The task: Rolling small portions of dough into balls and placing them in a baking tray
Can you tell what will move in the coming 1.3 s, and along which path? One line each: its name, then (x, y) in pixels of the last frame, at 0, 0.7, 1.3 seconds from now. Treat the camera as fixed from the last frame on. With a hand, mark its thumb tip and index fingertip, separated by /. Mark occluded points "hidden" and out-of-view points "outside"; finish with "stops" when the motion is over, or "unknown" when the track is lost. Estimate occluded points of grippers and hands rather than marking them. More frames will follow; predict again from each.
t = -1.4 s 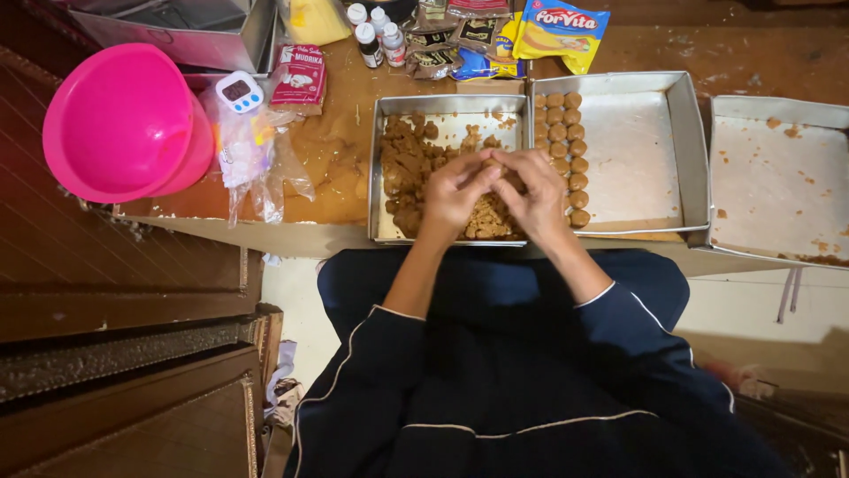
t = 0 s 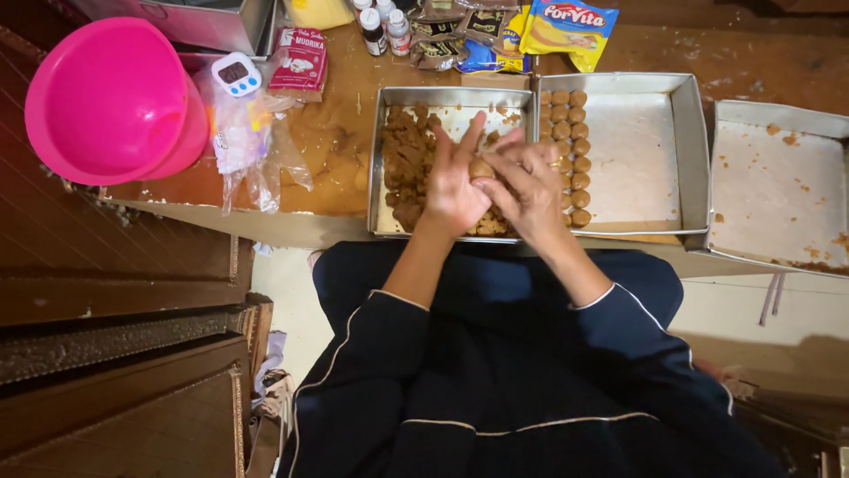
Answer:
small brown dough ball: (482, 169) (524, 168) (553, 167)
left hand: (443, 128)/(492, 111) (501, 176)/(505, 152) (549, 194)/(535, 134)
right hand: (479, 180)/(486, 154) (491, 187)/(492, 168) (562, 152)/(563, 150)

